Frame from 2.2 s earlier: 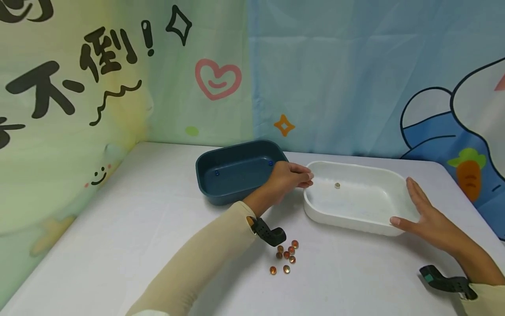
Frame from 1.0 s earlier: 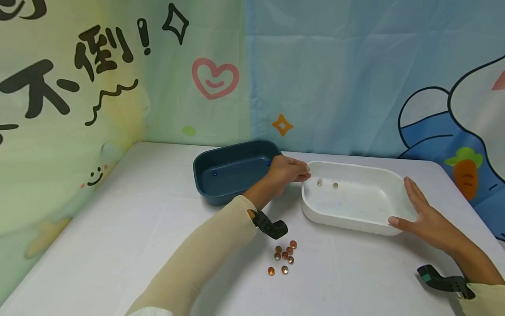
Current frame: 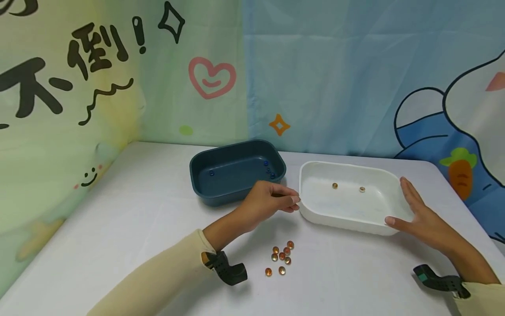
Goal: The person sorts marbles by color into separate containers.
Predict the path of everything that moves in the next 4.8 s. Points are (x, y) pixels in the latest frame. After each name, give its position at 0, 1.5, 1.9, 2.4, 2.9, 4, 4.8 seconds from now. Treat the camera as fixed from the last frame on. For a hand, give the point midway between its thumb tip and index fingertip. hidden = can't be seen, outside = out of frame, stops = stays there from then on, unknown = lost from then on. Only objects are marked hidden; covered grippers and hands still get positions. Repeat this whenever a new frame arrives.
amber glass marble: (268, 272) (268, 272) (269, 269) (269, 271) (271, 267) (278, 226) (303, 194)
left hand: (304, 198) (275, 259) (278, 262) (280, 269) (279, 265) (284, 224) (306, 191)

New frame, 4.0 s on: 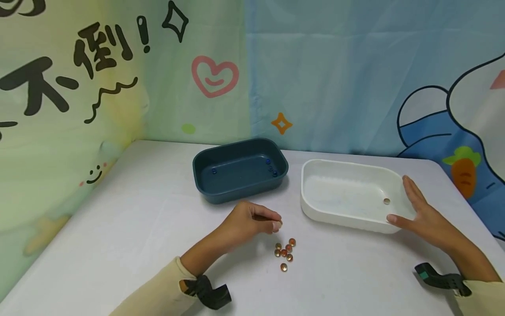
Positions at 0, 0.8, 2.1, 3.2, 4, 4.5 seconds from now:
amber glass marble: (280, 223) (305, 191) (316, 171) (381, 193) stops
left hand: (286, 221) (308, 189) (319, 168) (313, 182) (305, 213) (299, 225)

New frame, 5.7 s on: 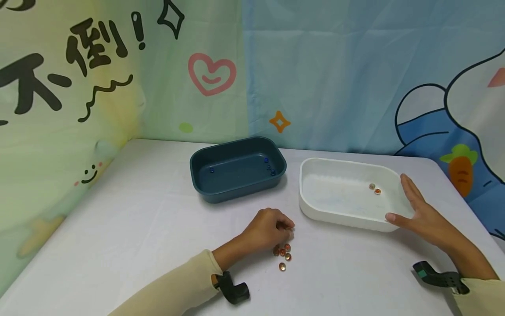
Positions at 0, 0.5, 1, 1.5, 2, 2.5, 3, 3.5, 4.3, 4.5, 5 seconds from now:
amber glass marble: (290, 236) (290, 219) (298, 199) (304, 186) (310, 178) (315, 166) (374, 187) stops
left hand: (297, 228) (295, 219) (303, 198) (309, 184) (316, 176) (321, 165) (316, 161) (317, 171) (309, 191) (300, 203) (286, 221)

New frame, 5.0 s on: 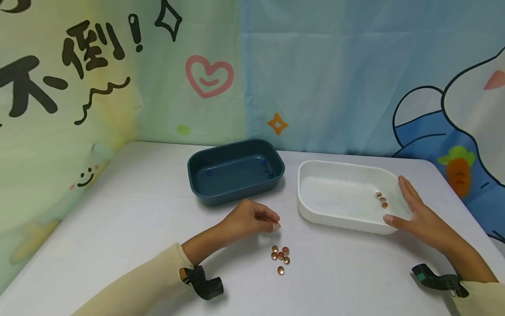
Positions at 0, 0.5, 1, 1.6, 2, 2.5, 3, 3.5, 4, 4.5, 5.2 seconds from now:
amber glass marble: (275, 249) (276, 248) (272, 239) (274, 229) (285, 220) (297, 204) (302, 193) (306, 184) (308, 179) (306, 174) (375, 194)
left hand: (284, 223) (286, 240) (278, 232) (280, 226) (289, 219) (300, 203) (305, 193) (310, 183) (313, 176) (312, 172) (311, 171)

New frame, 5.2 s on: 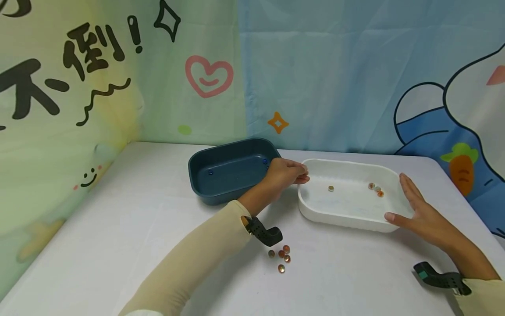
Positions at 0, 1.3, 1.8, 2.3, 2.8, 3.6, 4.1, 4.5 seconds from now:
amber glass marble: (271, 254) (271, 254) (271, 254) (271, 254) (271, 254) (276, 248) (274, 244) (270, 233)
left hand: (311, 169) (292, 220) (282, 234) (278, 245) (279, 245) (282, 244) (280, 242) (276, 231)

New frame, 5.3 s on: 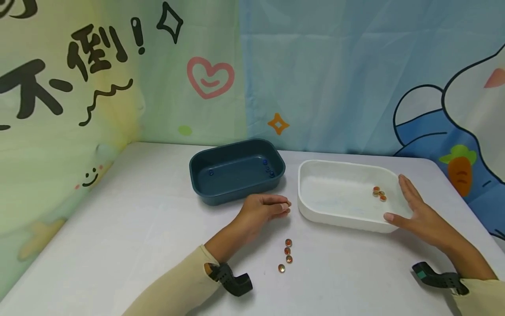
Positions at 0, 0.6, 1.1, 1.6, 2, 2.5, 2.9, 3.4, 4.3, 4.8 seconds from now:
amber glass marble: (288, 206) (298, 187) (305, 179) (307, 174) (312, 171) (359, 187) stops
left hand: (292, 204) (302, 184) (309, 176) (312, 172) (315, 170) (315, 170) (310, 176) (301, 197) (298, 233) (293, 229)

